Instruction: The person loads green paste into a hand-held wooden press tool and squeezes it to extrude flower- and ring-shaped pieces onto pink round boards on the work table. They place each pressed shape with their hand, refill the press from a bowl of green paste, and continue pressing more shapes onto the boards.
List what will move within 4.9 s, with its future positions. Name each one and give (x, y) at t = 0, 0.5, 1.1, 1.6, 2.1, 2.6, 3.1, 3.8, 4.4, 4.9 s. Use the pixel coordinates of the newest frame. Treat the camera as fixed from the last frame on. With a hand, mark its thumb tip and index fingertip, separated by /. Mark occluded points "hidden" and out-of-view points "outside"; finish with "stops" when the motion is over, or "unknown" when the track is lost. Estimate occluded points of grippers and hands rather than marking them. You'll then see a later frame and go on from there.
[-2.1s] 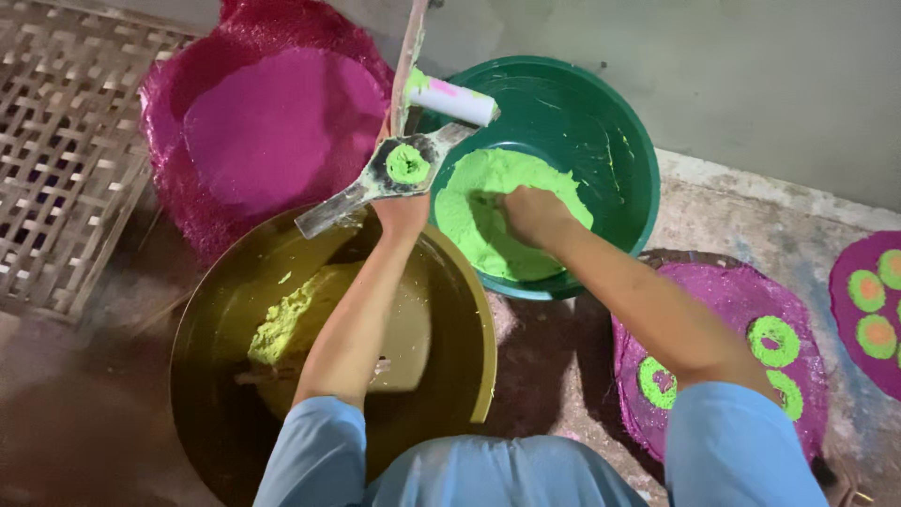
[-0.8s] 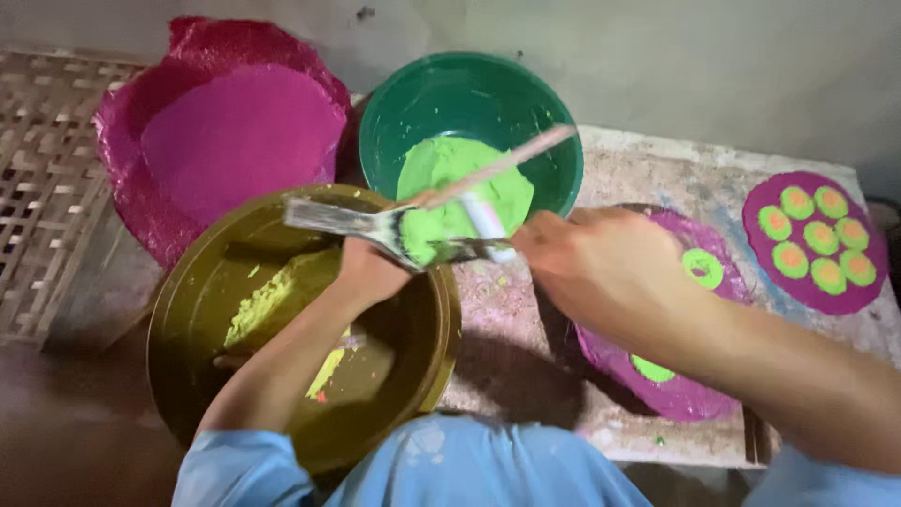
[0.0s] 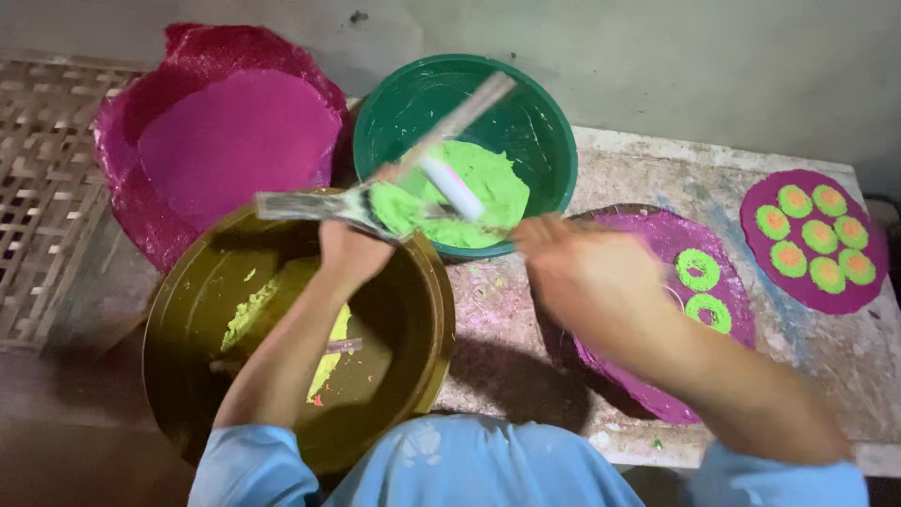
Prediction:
grey wooden press with green residue: (398, 194) (379, 165) (321, 136) (612, 367) (754, 342) (771, 365) (733, 296) (727, 284) (744, 300) (883, 344)
wooden spatula with green paste: (472, 224) (448, 175) stops
left hand: (424, 226)/(402, 170) (414, 191)/(389, 154) (350, 158)/(357, 178) (596, 386)/(590, 354) (750, 368)/(724, 339) (709, 300)/(743, 267) (638, 232)/(653, 219) (636, 206)/(658, 205) (665, 230)/(698, 223) (665, 341)/(645, 269)
right hand: (548, 254)/(524, 231) (485, 252)/(472, 226) (478, 176)/(468, 146) (705, 395)/(711, 377) (891, 416)/(779, 313) (821, 394)/(755, 401) (791, 309)/(747, 331) (768, 302)/(757, 336) (805, 325)/(780, 358) outside/(833, 371)

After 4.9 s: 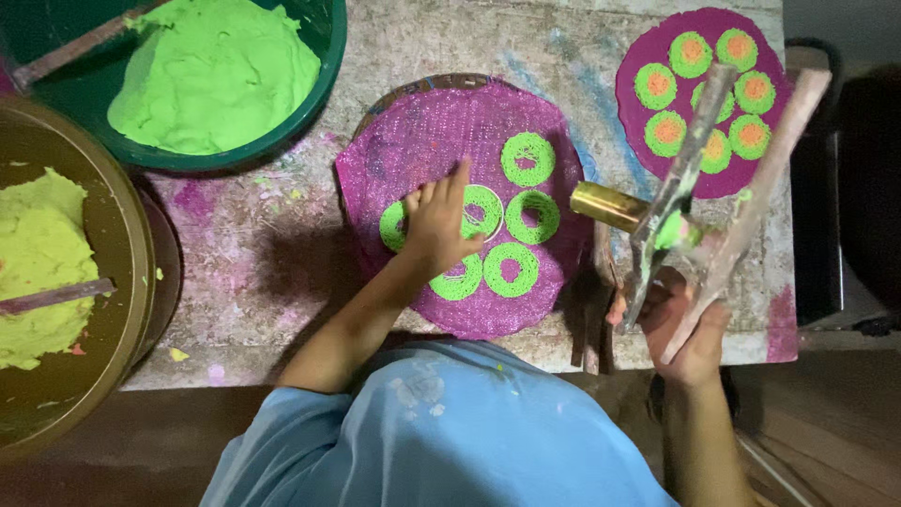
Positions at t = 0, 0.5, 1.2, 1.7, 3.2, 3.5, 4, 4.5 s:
grey wooden press with green residue: (690, 232) (714, 253) (668, 246) (603, 233) (384, 203) (436, 203) (587, 181) (566, 179)
thin white ring mold: (476, 213) (475, 203) (380, 188) (396, 231) (386, 238) (386, 238) (396, 231) (422, 180)
left hand: (484, 242)/(460, 156) (489, 234)/(460, 138) (374, 246)/(357, 189) (397, 270)/(400, 262) (211, 122)/(257, 147) (303, 136)/(343, 134) (405, 267)/(402, 178) (453, 177)/(437, 89)
right hand: (732, 308)/(643, 266) (735, 333)/(668, 285) (695, 324)/(628, 282) (638, 302)/(590, 290) (424, 223)/(446, 235) (481, 213)/(510, 236) (638, 221)/(582, 232) (608, 214)/(568, 246)

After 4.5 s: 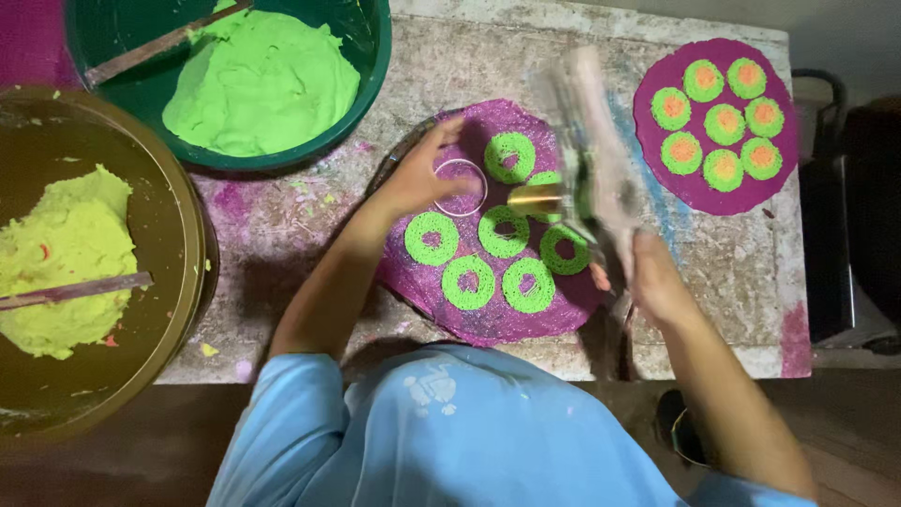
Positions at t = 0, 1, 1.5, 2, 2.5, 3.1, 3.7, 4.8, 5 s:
grey wooden press with green residue: (594, 190) (475, 141) (517, 148) (662, 151) (591, 159) (594, 145) stops
pink-stained wooden press with orange residue: (615, 331) (615, 331) (615, 331) (615, 331) (615, 331) (672, 363) outside outside outside
thin white ring mold: (459, 187) (457, 186) (457, 186) (459, 185) (307, 268) (334, 264) stops
left hand: (490, 185)/(475, 105) (331, 59)/(376, 87) (384, 77)/(437, 73) (473, 214)/(453, 133) (339, 295)/(274, 230) (385, 280)/(351, 226) outside/(294, 490) outside outside
right hand: (635, 223)/(594, 254) (500, 153)/(524, 167) (555, 156)/(570, 172) (660, 175)/(671, 188) (607, 197)/(630, 181) (643, 390)/(680, 364) (349, 491)/(339, 411) (5, 282)/(0, 278) outside

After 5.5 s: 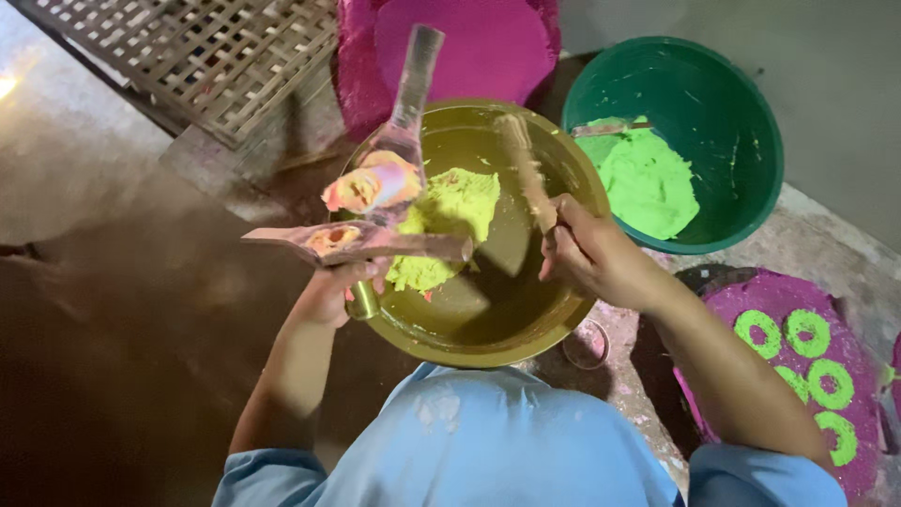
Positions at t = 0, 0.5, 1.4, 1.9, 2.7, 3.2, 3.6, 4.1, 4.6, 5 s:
pink-stained wooden press with orange residue: (366, 218) (415, 218) (446, 216) (469, 226) (463, 223) (474, 221) (466, 220) (412, 182) (427, 170) (449, 184)
pink-stained wooden spatula: (527, 172) (509, 175) (546, 206) (563, 213) (549, 236) (560, 241) (556, 226) (477, 227) (471, 201) (467, 210)
left hand: (369, 270)/(377, 252) (413, 274)/(424, 261) (431, 270)/(439, 235) (430, 283)/(443, 240) (437, 278)/(446, 250) (454, 275)/(459, 257) (446, 272)/(452, 267) (435, 209)/(438, 182) (431, 159)/(414, 117) (434, 186)/(409, 132)
right hand: (556, 230)/(547, 229) (570, 225)/(568, 195) (605, 247)/(588, 218) (628, 242)/(601, 213) (603, 272)/(589, 236) (604, 279)/(594, 242) (593, 264)/(591, 225) (525, 269)/(504, 242) (504, 236)/(491, 204) (495, 233)/(492, 211)

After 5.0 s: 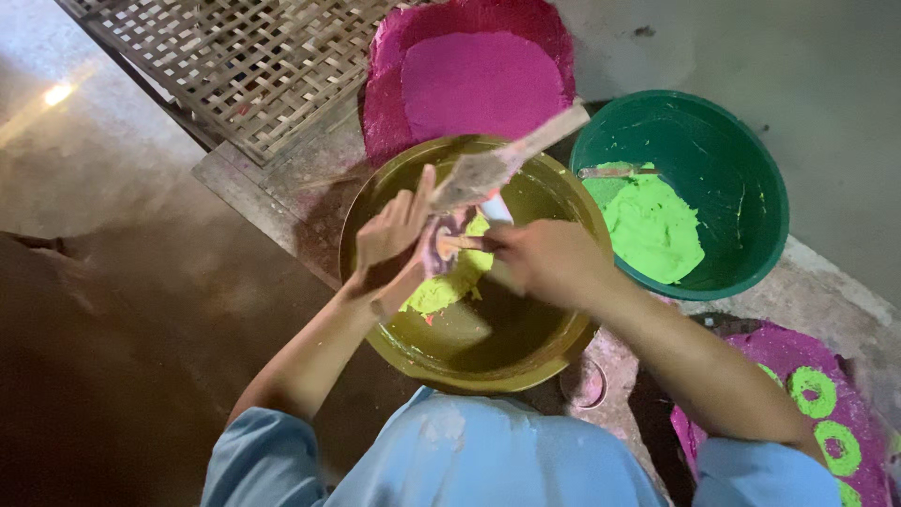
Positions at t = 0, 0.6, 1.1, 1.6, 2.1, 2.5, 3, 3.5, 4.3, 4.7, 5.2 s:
pink-stained wooden press with orange residue: (453, 218) (354, 185) (378, 185) (451, 241) (456, 249) (466, 259) (451, 244) (409, 200) (394, 204) (520, 345) (680, 447)
pink-stained wooden spatula: (472, 244) (430, 233) (475, 257) (529, 286) (496, 288) (489, 288) (481, 287) (474, 286) hidden hidden (430, 327)
left hand: (440, 219)/(421, 168) (389, 189)/(363, 159) (397, 197)/(378, 179) (456, 266)/(447, 217) (455, 277)/(457, 258) (479, 284)/(490, 244) (462, 274)/(467, 221) (429, 217)/(414, 170) (414, 260)/(420, 246) (505, 350)/(514, 330) (671, 484)/(692, 455)
right hand: (493, 268)/(493, 246) (472, 247)/(457, 234) (437, 309)/(432, 293) (551, 294)/(535, 301) (571, 318)/(565, 307) (501, 303)/(501, 293) (497, 294)/(482, 259) (488, 296)/(479, 265) (472, 231)/(464, 176) (617, 368)/(626, 322) outside/(732, 447)

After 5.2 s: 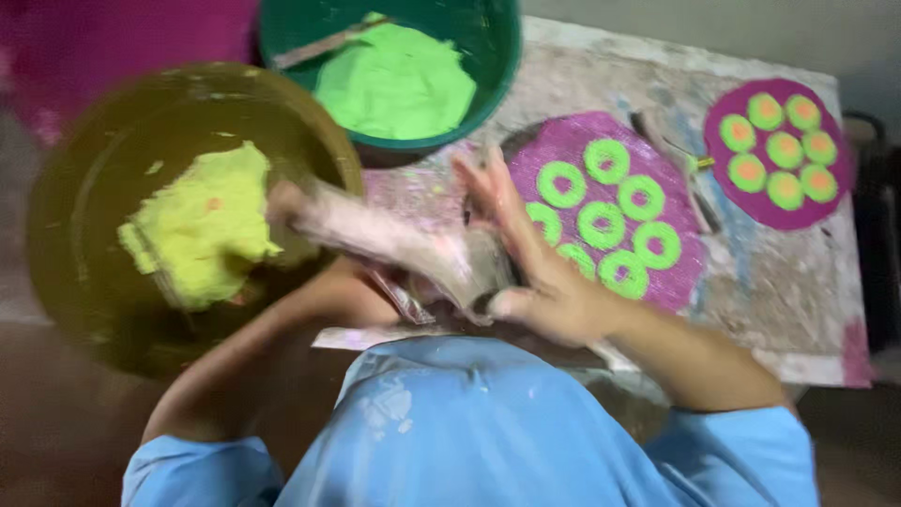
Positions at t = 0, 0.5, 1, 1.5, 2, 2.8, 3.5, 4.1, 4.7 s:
pink-stained wooden press with orange residue: (436, 268) (638, 227) (589, 201) (606, 218) (620, 249) (668, 201) (646, 153) (614, 142) (664, 129)
left hand: (447, 305)/(463, 267) (532, 122)/(596, 86) (497, 105)/(522, 111) (521, 128)/(543, 123) (541, 161)/(561, 167) (604, 108)/(620, 115) (561, 44)/(595, 60) (538, 36)/(569, 54) (596, 24)/(617, 49)
right hand: (513, 298)/(475, 241) (697, 246)/(638, 282) (633, 221)/(622, 268) (664, 236)/(618, 277) (667, 275)/(657, 318) (706, 229)/(687, 270) (692, 167)/(665, 218) (642, 159)/(641, 193) (697, 147)/(680, 171)

